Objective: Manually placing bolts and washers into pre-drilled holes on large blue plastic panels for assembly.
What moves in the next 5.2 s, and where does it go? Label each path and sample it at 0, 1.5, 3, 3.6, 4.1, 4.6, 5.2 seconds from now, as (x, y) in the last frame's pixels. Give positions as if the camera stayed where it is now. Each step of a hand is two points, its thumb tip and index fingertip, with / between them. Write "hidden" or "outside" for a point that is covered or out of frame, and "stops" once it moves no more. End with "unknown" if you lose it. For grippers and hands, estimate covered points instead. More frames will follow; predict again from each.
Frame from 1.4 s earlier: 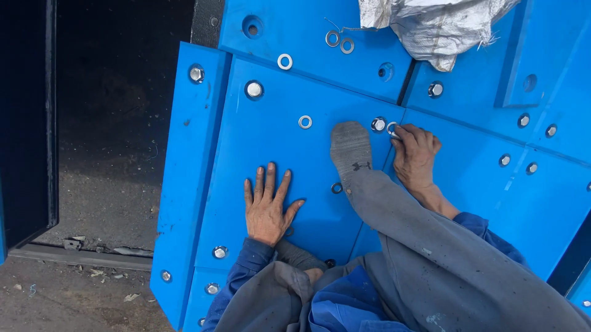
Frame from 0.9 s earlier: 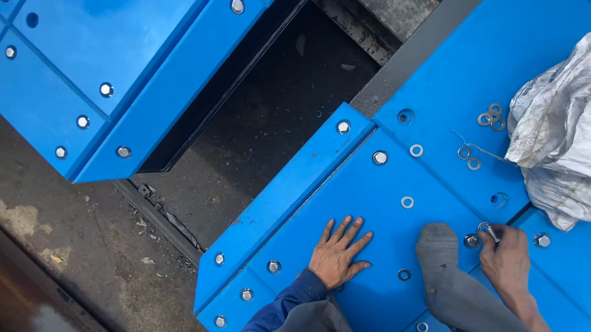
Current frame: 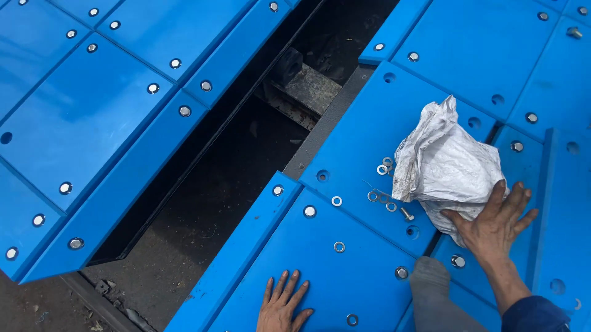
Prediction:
white woven sack: (448, 166) hidden (494, 101) stops
narrow blue plastic strip: (565, 221) (565, 221) hidden (483, 134) (383, 102) (333, 113) (341, 118)
large blue plastic panel: (388, 143) (392, 159) (416, 163) stops
left hand: (316, 317)/(310, 286) (304, 283)/(293, 258) (350, 182)/(327, 168) (520, 159)/(468, 139) (373, 102)/(343, 89) (325, 96)/(317, 100) (334, 102)/(329, 102)
right hand: (446, 215)/(500, 184) (491, 147)/(491, 135) unknown

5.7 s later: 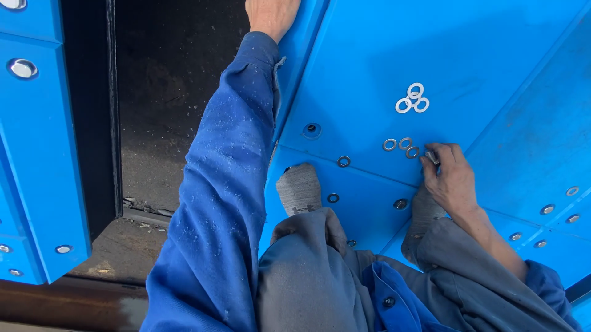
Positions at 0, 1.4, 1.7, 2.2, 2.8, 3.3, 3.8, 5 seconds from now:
narrow blue plastic strip: (300, 41) (294, 57) (296, 35) outside outside outside outside outside
steel hex bolt: (431, 158) (389, 117) (423, 56) (417, 51) (409, 45) outside outside outside
steel flat washer: (390, 144) (370, 108) (393, 47) (393, 47) (389, 44) outside outside hidden
steel flat washer: (416, 90) (418, 83) (460, 9) stops
steel flat washer: (404, 105) (413, 88) (437, 30) (427, 42) stops
left hand: outside (296, 9)/(281, 5) outside (320, 9)/outside (315, 7)/outside (316, 15)/outside stops
right hand: (420, 158)/(426, 146) (374, 114)/(353, 110) (405, 60)/(402, 44) (422, 138)/(419, 132) (389, 56)/(396, 36) outside outside outside

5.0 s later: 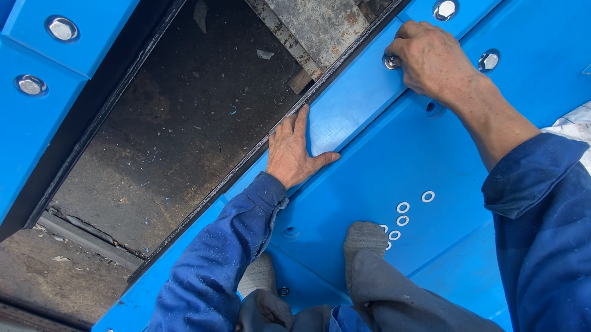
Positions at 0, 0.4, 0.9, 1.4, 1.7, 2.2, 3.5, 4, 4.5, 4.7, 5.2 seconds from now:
narrow blue plastic strip: (342, 113) (344, 111) (341, 109) (342, 108) (341, 106) (342, 107) (339, 112) (336, 116) (322, 130) stops
left hand: (338, 160)/(306, 106) (339, 156)/(306, 107) (340, 155)/(306, 107) (340, 153)/(306, 106) (341, 153)/(307, 104) (340, 153)/(306, 103) (339, 155)/(305, 105) (336, 157)/(302, 108) (258, 187)/(241, 172) (254, 194)/(235, 180) (250, 197)/(236, 182)
right hand: (408, 54)/(391, 48) (399, 60)/(393, 47) (399, 63)/(394, 54) (398, 60)/(395, 54) (401, 58)/(398, 52) (393, 60)/(399, 52) (387, 65)/(400, 54) (388, 67)/(400, 59) (393, 65)/(408, 60) (451, 77)/(456, 69) (428, 202)/(440, 193)

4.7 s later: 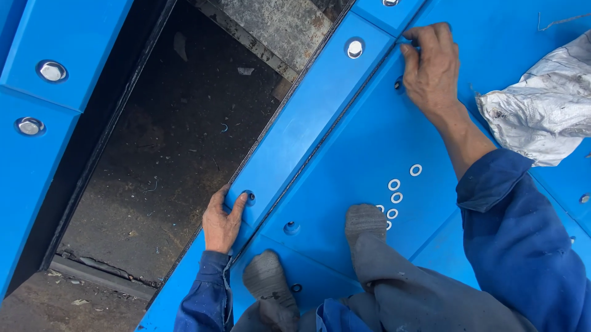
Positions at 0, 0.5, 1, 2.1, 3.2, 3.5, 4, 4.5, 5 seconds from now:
white woven sack: (543, 109) (543, 109) (543, 109) (543, 109) (543, 109) (517, 107) (559, 87) outside outside
narrow blue plastic strip: (303, 124) (302, 125) (301, 131) (288, 145) (301, 119) (293, 114) (294, 124) (296, 126) (298, 130)
steel flat washer: (416, 170) (416, 173) (251, 207) (252, 198) (258, 197) (254, 196) (252, 198) (252, 200) (252, 204)
left hand: (246, 196)/(228, 186) (243, 199)/(229, 188) (231, 202)/(225, 186) (251, 197)/(234, 184) (250, 195)/(237, 183) (245, 192)/(230, 182) (247, 195)/(232, 185) stops
right hand: (404, 52)/(406, 44) (413, 175)/(423, 164) (268, 198)/(261, 192) (416, 213)/(419, 201) (519, 184)/(534, 173) (567, 117)/(569, 104) (519, 100)/(530, 79) (543, 112)/(558, 106) (484, 181)/(502, 173)

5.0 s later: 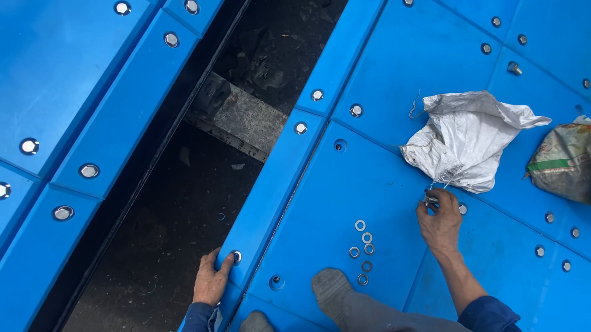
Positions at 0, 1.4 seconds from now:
steel hex bolt: (430, 201) (223, 259)
steel flat washer: (235, 256) (220, 267)
right hand: (422, 201)/(431, 191) (227, 261)/(218, 256)

